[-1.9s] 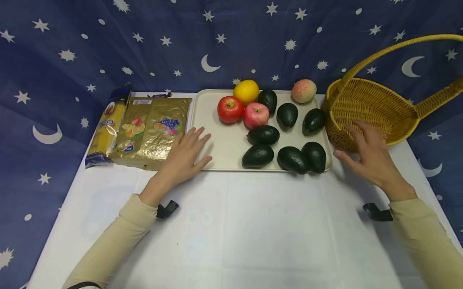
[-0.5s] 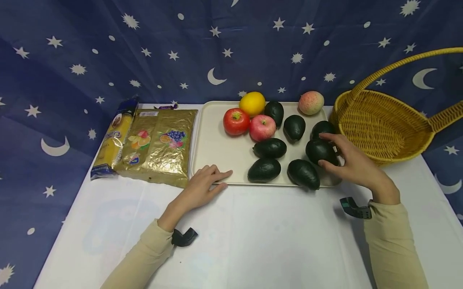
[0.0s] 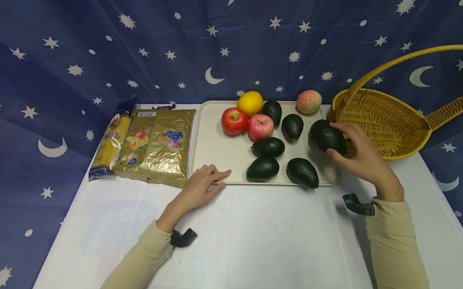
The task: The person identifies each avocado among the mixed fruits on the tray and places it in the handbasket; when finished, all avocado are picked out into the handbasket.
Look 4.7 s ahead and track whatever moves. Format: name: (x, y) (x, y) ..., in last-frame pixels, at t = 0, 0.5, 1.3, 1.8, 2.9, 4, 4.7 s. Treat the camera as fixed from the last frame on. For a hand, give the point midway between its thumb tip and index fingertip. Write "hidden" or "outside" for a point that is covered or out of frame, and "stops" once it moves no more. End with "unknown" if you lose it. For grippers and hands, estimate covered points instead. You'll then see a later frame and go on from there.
dark green avocado: (331, 140) (348, 130) (354, 127) (352, 131) stops
right hand: (329, 139) (349, 128) (360, 123) (354, 128) (345, 125) (295, 166) (298, 165)

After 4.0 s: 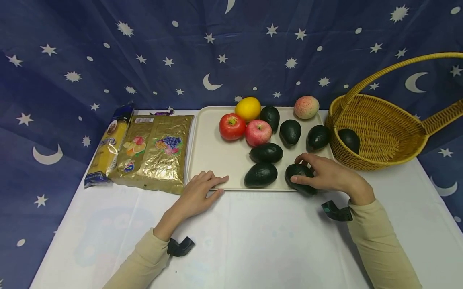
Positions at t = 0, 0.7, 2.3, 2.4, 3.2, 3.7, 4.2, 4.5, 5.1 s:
dark green avocado: (300, 177) (302, 173) (347, 139) (347, 138) (372, 133) (375, 139) (375, 143) (374, 144) (372, 145)
right hand: (293, 172) (296, 171) (345, 133) (347, 131) (373, 125) (378, 130) (377, 135) (375, 137) (371, 139)

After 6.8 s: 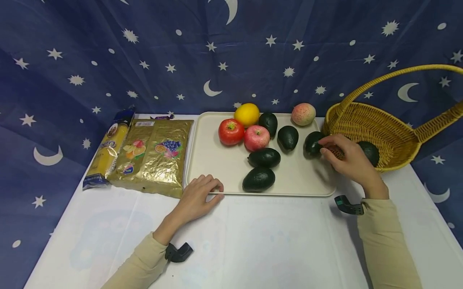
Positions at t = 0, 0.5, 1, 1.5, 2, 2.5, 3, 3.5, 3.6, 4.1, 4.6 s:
dark green avocado: (258, 180) (258, 180) (258, 180) (259, 182) (260, 181) (271, 169) (289, 157) (315, 144) (317, 143) (338, 137) (358, 133)
right hand: (320, 149) (284, 164) (263, 181) (262, 184) (262, 182) (274, 171) (294, 158) (319, 147) (323, 146) (343, 139) (362, 133)

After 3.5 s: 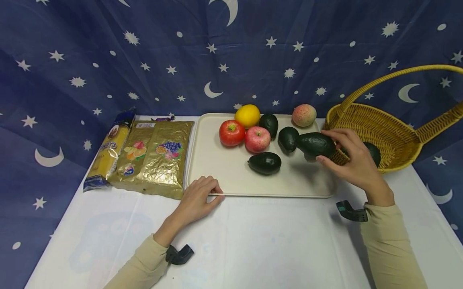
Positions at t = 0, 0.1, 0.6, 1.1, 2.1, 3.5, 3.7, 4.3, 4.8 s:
dark green avocado: (316, 144) (318, 144) (339, 138) (359, 134) (386, 134) (393, 146) (392, 147) (388, 150) (387, 150)
right hand: (320, 147) (324, 146) (344, 140) (363, 134) (392, 134) (398, 145) (396, 145) (389, 146) (389, 146)

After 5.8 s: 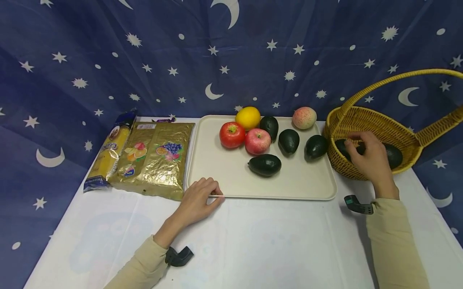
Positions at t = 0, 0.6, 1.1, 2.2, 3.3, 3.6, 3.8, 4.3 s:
dark green avocado: (265, 165) (265, 165) (265, 165) (266, 167) (292, 151) (303, 146) (309, 144) (324, 139)
right hand: (346, 139) (312, 147) (281, 161) (263, 167) (289, 151) (299, 146) (306, 144) (322, 137)

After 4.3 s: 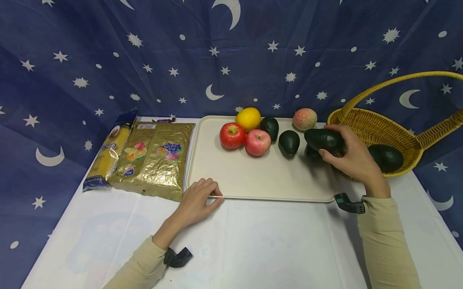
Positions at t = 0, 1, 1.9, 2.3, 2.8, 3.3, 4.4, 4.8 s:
dark green avocado: (324, 140) (347, 139) (360, 136) (364, 132) (360, 126) (354, 123) (347, 127) (344, 128)
right hand: (322, 139) (347, 135) (360, 134) (365, 130) (361, 122) (357, 118) unknown

